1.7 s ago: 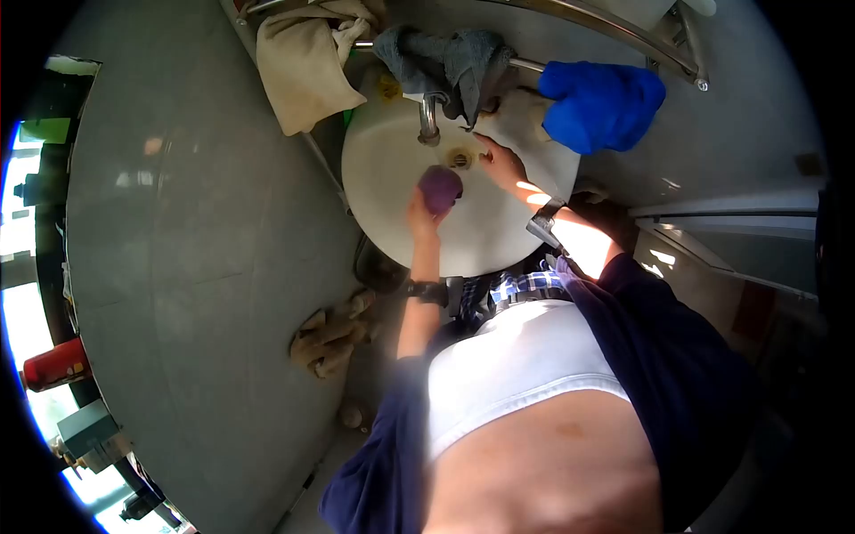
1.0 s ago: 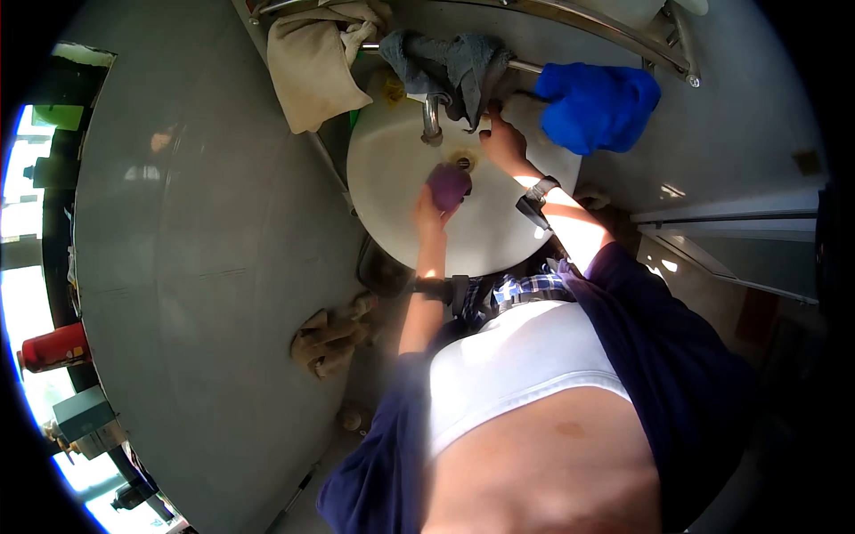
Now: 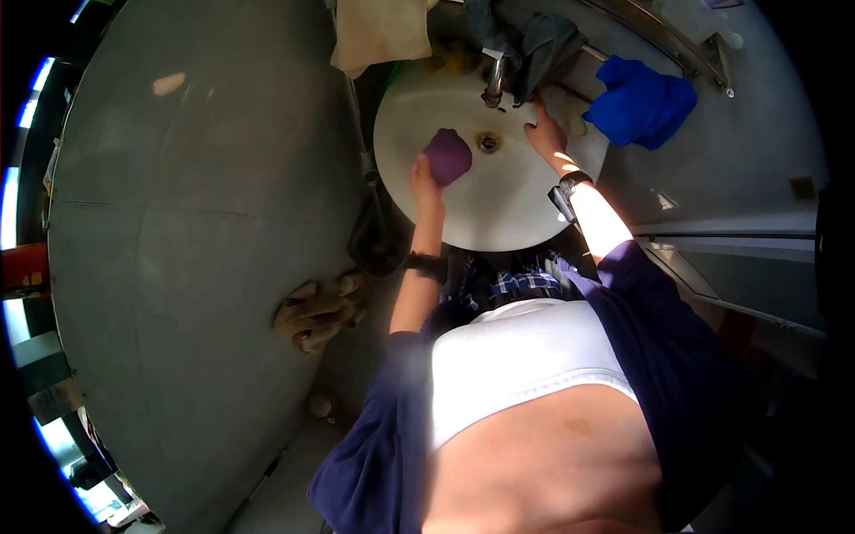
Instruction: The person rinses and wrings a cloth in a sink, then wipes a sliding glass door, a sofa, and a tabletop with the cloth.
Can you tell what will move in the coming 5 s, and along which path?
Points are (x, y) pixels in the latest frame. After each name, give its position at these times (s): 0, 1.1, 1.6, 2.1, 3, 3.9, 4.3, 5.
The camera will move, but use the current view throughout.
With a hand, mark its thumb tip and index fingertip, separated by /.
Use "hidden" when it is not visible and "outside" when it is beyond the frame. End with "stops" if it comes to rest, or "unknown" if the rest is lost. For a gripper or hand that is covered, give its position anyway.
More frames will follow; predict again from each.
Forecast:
purple and dark gray cloth: (448, 156) (486, 191) (503, 183) (502, 182) (477, 162) (485, 160) (499, 161) (502, 200)
left hand: (417, 155)/(427, 150) (474, 161)/(486, 170) (513, 198)/(507, 195) (507, 195)/(495, 183) (486, 167)/(480, 148) (464, 152)/(503, 157) (474, 141)/(519, 149) (504, 208)/(497, 199)
right hand: (528, 125)/(535, 92) (503, 178)/(489, 168) (510, 183)/(504, 174) (509, 191)/(498, 163) (511, 163)/(501, 140) (501, 143)/(486, 132) (511, 143)/(495, 137) (511, 198)/(511, 194)

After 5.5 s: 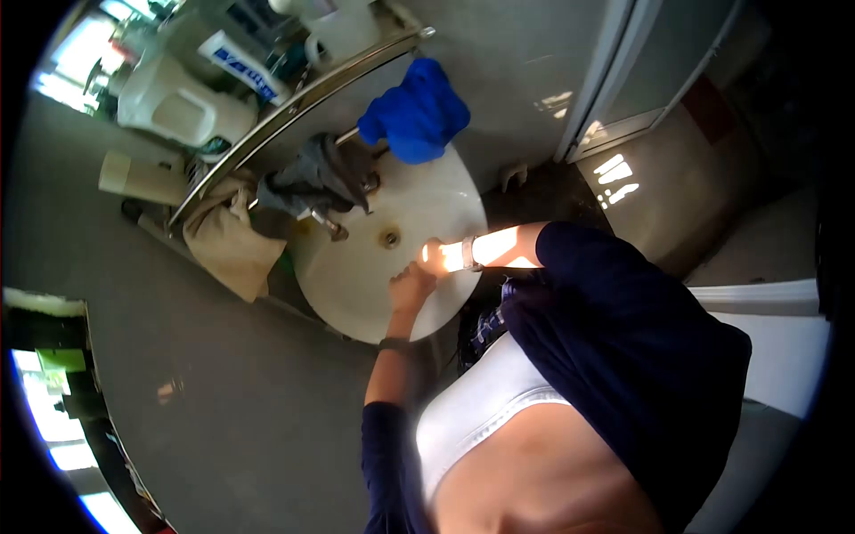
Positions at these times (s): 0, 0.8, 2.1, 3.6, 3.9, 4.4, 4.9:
purple and dark gray cloth: (545, 276) (690, 270) (763, 344) (714, 254) (746, 239) (755, 204) (760, 177)
left hand: (429, 279)/(416, 273) (683, 273)/(696, 262) (753, 326)/(758, 331) (754, 176)/(751, 178) (764, 166)/(762, 165) (768, 143)/(766, 143) (776, 134)/(776, 138)
right hand: (437, 274)/(435, 266) (681, 281)/(694, 280) (768, 337)/(776, 362) (715, 251)/(712, 256) (747, 244)/(749, 249) (737, 190)/(734, 193) (763, 181)/(764, 187)

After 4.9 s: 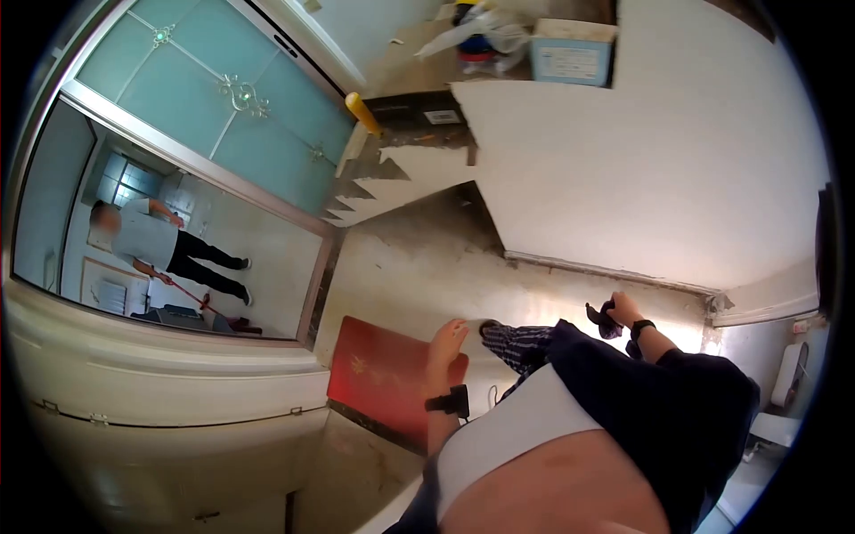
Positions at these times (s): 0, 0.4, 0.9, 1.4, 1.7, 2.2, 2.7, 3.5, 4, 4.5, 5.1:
purple and dark gray cloth: (605, 319) (459, 277) (307, 258) (281, 226) (257, 203) (252, 183) (242, 181) (258, 154) (262, 194) (231, 199) (220, 190)
left hand: (466, 329)/(462, 320) (364, 370)/(365, 364) (318, 275)/(319, 261) (294, 243)/(301, 241) (278, 220)/(284, 219) (255, 187)/(261, 187) (214, 260)/(220, 261) (254, 164)/(258, 166) (261, 211)/(263, 213) (198, 248)/(199, 246) (198, 252)/(206, 252)
right hand: (609, 311)/(612, 303) (471, 276)/(468, 266) (298, 259)/(291, 252) (263, 215)/(265, 209) (236, 189)/(240, 185) (245, 175)/(246, 170) (208, 165)/(203, 157) (256, 132)/(265, 129) (259, 171)/(267, 172) (216, 177)/(219, 167) (204, 176)/(205, 166)

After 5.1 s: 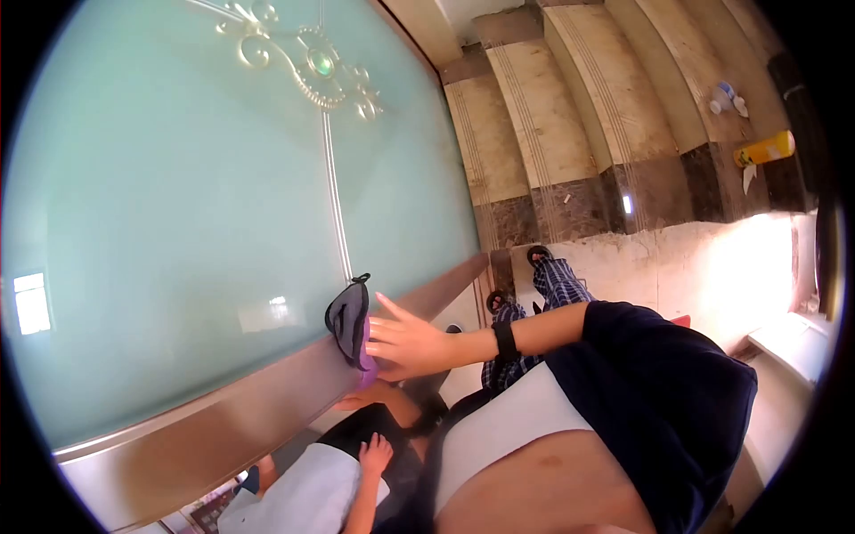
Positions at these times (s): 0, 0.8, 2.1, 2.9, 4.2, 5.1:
purple and dark gray cloth: (353, 331) (354, 371) (329, 370) (345, 365) (373, 350) (307, 287)
left hand: (362, 440)/(377, 431) (319, 388)/(310, 387) (278, 406)/(278, 383) (319, 365)/(309, 351) (339, 326)/(333, 326) (310, 294)/(320, 286)
right hand: (379, 372)/(362, 348) (361, 381)/(353, 366) (331, 376)/(312, 345) (364, 348)/(371, 347) (363, 373)/(360, 370) (286, 299)/(279, 287)

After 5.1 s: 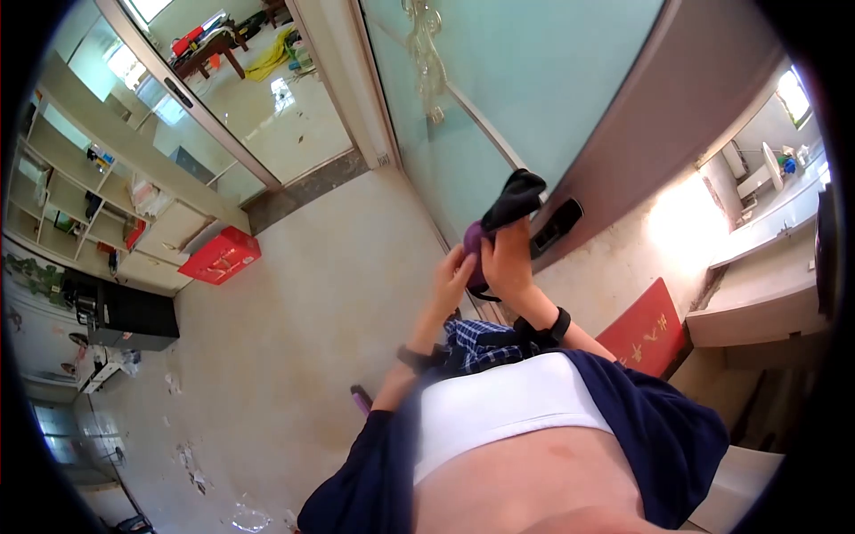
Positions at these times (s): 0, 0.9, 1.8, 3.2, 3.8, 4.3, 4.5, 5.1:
purple and dark gray cloth: (497, 224) (471, 105) (375, 17) outside (371, 38) outside (372, 17) (369, 48)
left hand: (472, 258)/(473, 253) (454, 91)/(451, 76) (366, 53)/(367, 48) outside (372, 52)/(378, 49) (370, 7)/(374, 2) (374, 38)/(380, 35) (367, 59)/(372, 58)
right hand: (484, 237)/(493, 208) (451, 129)/(461, 115) (370, 27)/(368, 16) outside (356, 35)/(354, 34) (345, 2)/outside (350, 16)/(353, 7) (362, 51)/(363, 46)

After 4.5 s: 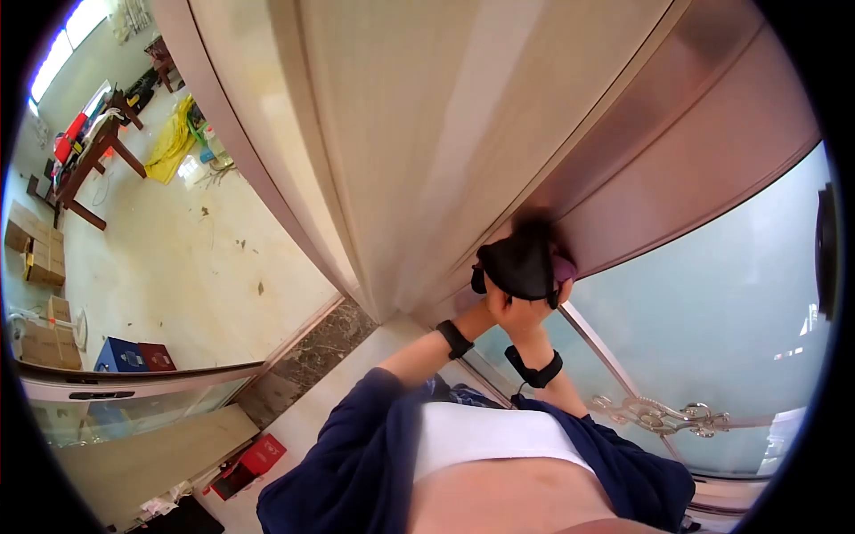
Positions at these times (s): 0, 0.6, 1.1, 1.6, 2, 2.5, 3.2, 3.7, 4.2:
purple and dark gray cloth: (524, 264) (476, 289) (593, 270) (481, 298) (643, 233) (467, 289) (486, 386) (445, 439) (317, 463)
left hand: (510, 296)/(509, 277) (482, 318)/(481, 304) (569, 264)/(572, 241) (485, 311)/(486, 293) (622, 252)/(618, 204) (478, 326)/(476, 303) (316, 417)/(313, 409) (342, 508)/(342, 506) (271, 495)/(259, 483)
right hand: (495, 277)/(506, 258) (475, 307)/(471, 290) (575, 274)/(587, 248) (474, 318)/(472, 299) (586, 256)/(610, 231) (463, 318)/(474, 288) (492, 386)/(490, 382) (453, 435)/(455, 429) (314, 460)/(317, 452)

